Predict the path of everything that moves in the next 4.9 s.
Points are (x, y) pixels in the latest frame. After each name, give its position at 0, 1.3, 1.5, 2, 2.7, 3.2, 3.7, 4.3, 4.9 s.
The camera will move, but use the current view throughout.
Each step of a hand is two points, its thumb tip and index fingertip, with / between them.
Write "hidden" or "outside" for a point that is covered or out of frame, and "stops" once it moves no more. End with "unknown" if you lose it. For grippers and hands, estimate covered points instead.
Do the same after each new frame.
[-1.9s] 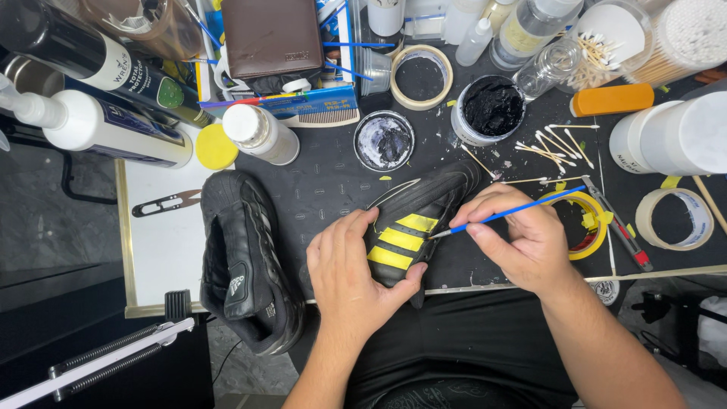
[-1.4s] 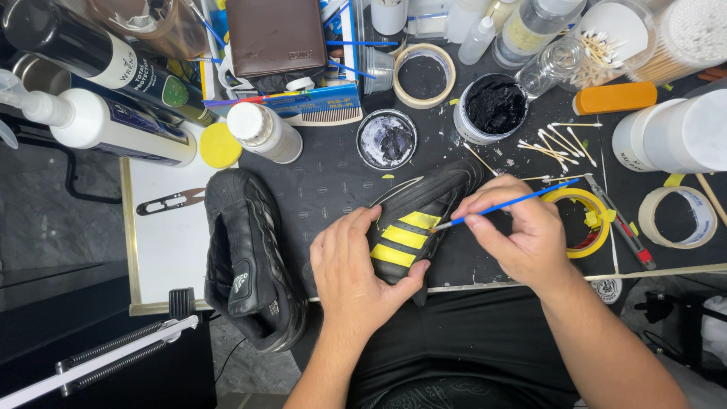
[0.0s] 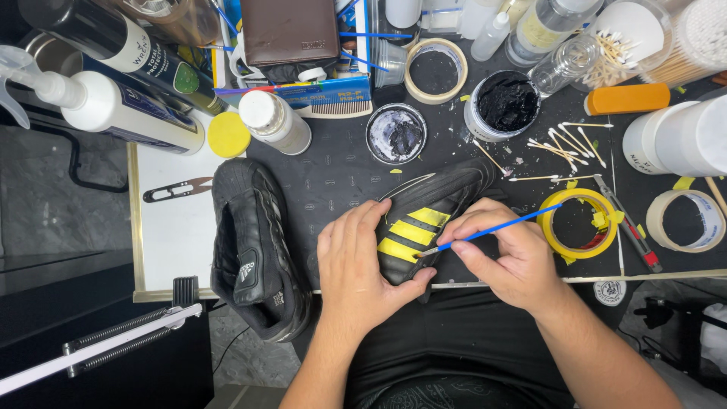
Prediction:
thin blue paintbrush: (491, 229) (612, 174) (584, 179) (576, 173) stops
black sponge applicator: hidden (495, 199) (495, 199) (504, 194) (478, 190) (436, 227) (435, 224) (423, 232) (436, 216)
left hand: (429, 275)/(383, 200) (399, 239)/(381, 199) (392, 222)/(380, 190) (339, 202)/(341, 183) (436, 263)/(402, 178) (437, 277)/(405, 178) (435, 285)/(404, 180) stops
right hand: (459, 243)/(459, 233) (591, 166)/(595, 160) (598, 173)/(578, 158) (505, 210)/(508, 184) (482, 201)/(474, 186) (457, 230)/(442, 217) (455, 228)/(445, 213) (442, 238)/(434, 220) (433, 229)/(440, 211)

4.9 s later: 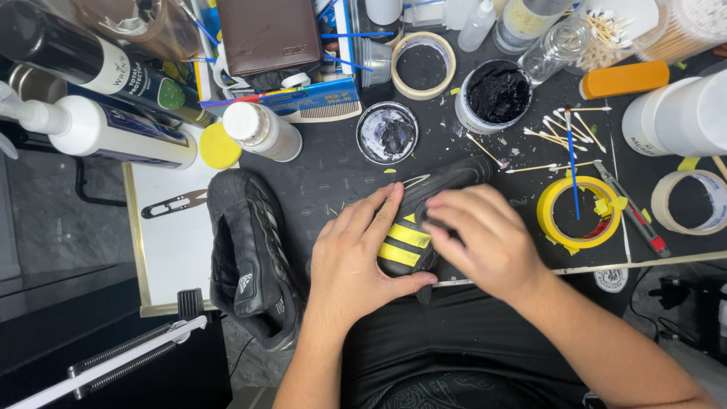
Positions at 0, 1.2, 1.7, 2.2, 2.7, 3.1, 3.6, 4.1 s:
black sneaker with yellow-taped stripes: (409, 231) (400, 236) (401, 231) (416, 210) (433, 222) (440, 215) (443, 218) (442, 227)
black sponge applicator: (429, 217) (415, 251) (411, 249) (395, 252) (442, 222) (444, 216) (523, 168) (517, 75)
left hand: (432, 285)/(397, 185) (408, 304)/(346, 204) (409, 301)/(341, 201) (433, 291)/(355, 220) (470, 288)/(385, 222) (474, 291)/(406, 226) (467, 293)/(393, 229) (401, 189)/(449, 140)
right hand: (429, 229)/(434, 211) (421, 259)/(416, 240) (413, 259)/(417, 240) (400, 263)/(401, 244) (461, 223)/(449, 212) (463, 219)/(452, 203) (504, 167)/(510, 156) (504, 83)/(518, 69)

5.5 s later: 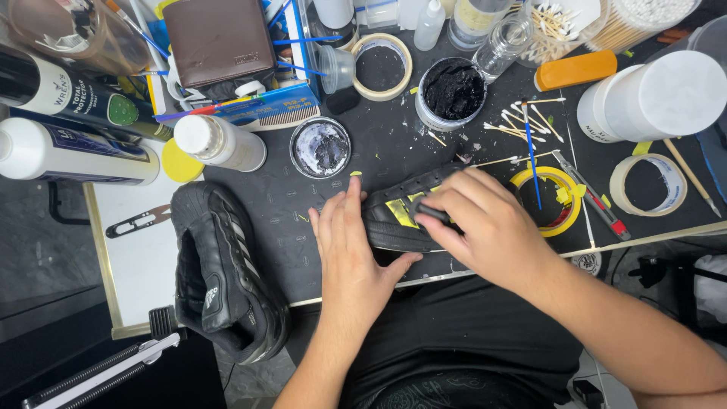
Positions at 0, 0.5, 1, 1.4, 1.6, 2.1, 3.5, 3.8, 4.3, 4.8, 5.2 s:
black sneaker with yellow-taped stripes: (409, 216) (406, 220) (413, 221) (390, 242) (401, 221) (412, 217) (425, 205) (434, 209) (423, 220) (433, 215) (403, 219)
black sponge applicator: (428, 211) (417, 209) (425, 213) (379, 219) (410, 233) (414, 239) (473, 200) (497, 205) (447, 201) (467, 206) (481, 83)
left hand: (417, 260)/(350, 179) (421, 265)/(351, 194) (419, 262)/(338, 203) (418, 263)/(338, 210) (417, 264)/(324, 218) (411, 262)/(317, 236) (415, 274)/(301, 250) (425, 270)/(340, 188) (430, 270)/(358, 191) (425, 272)/(355, 193) (371, 286)/(323, 192)
right hand: (424, 225)/(430, 207) (412, 217)/(421, 205) (418, 220)/(431, 208) (389, 228)/(389, 209) (415, 239)/(412, 224) (416, 247)/(416, 231) (471, 205)/(481, 190) (497, 208)/(500, 193) (436, 209)/(444, 187) (473, 214)/(466, 199) (487, 88)/(486, 73)

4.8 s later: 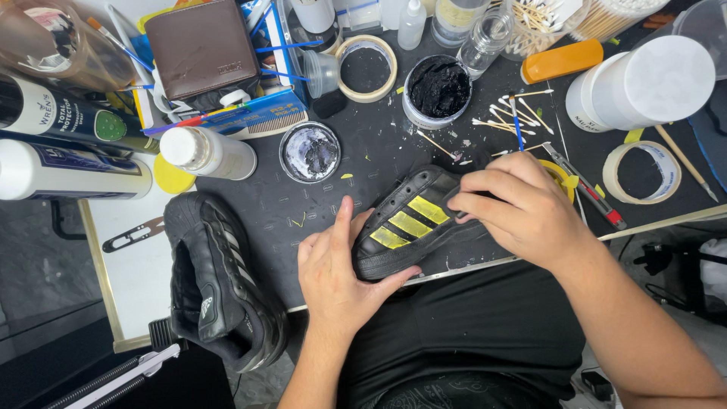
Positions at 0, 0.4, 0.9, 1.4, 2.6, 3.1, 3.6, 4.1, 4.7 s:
black sneaker with yellow-taped stripes: (423, 216) (393, 221) (393, 214) (394, 229) (388, 233) (377, 230) (376, 232) (375, 236) (388, 233)
black sponge applicator: (457, 206) (466, 80) (442, 105) (414, 208) (401, 213) (401, 201) (396, 202) (387, 202) (399, 202)
left hand: (418, 273)/(341, 197) (364, 289)/(311, 197) (404, 264)/(344, 175) (400, 279)/(366, 186) (403, 278)/(365, 196) (405, 271)/(359, 199) stops
right hand: (463, 213)/(454, 199) (472, 85)/(470, 69) (451, 112)/(448, 99) (412, 206)/(404, 191) (414, 223)/(404, 205) (394, 208)/(403, 198) (391, 209)/(396, 197) (386, 212)/(389, 196) (417, 213)/(398, 202)

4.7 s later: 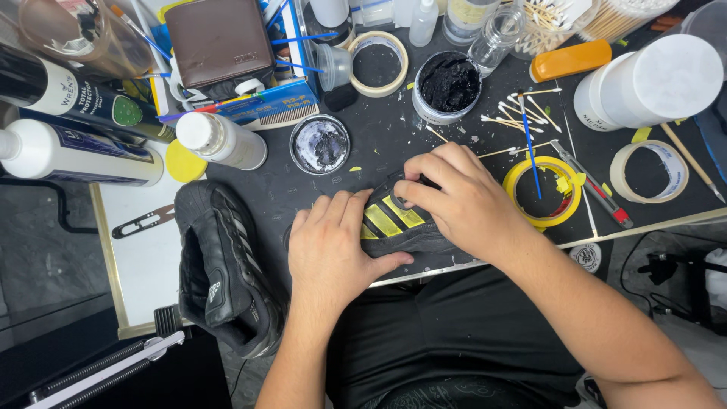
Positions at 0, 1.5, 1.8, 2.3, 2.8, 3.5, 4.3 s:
black sneaker with yellow-taped stripes: (395, 223) (370, 237) (370, 237) (395, 205) (392, 230) (365, 241) (383, 217)
black sponge applicator: (406, 194) (482, 106) (497, 78) (446, 80) (426, 185) (371, 209) (467, 173)
left hand: (410, 264)/(367, 193) outside outside (401, 255)/(341, 169) (374, 291)/(317, 205) (377, 286)/(324, 227) (382, 264)/(342, 254)
right hand: (423, 206)/(405, 194) (486, 108)/(489, 96) (492, 78)/(499, 63) (454, 86)/(449, 72) (430, 191)/(427, 173) (371, 220)/(371, 199) (482, 170)/(472, 142)

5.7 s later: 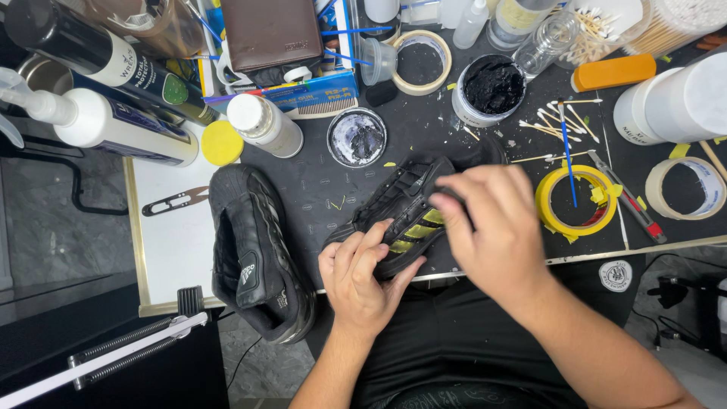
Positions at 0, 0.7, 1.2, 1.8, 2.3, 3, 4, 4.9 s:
black sneaker with yellow-taped stripes: (415, 212) (401, 220) (414, 215) (434, 190) (397, 221) (416, 207) (431, 194) (436, 199)
black sponge applicator: (445, 193) (403, 212) (442, 173) (365, 243) (394, 214) (432, 177) (534, 103) (463, 181)
left hand: (421, 258)/(379, 248) (419, 260)/(377, 242) (419, 259)/(372, 244) (404, 263)/(340, 234) (403, 267)/(339, 234) (405, 264)/(334, 201) (408, 258)/(379, 172) (429, 246)/(425, 151)
right hand: (435, 201)/(440, 185) (413, 219)/(406, 202) (437, 181)/(442, 169) (376, 243)/(364, 225) (401, 220)/(396, 205) (446, 198)/(433, 191) (526, 111)/(537, 89) (458, 191)/(469, 169)

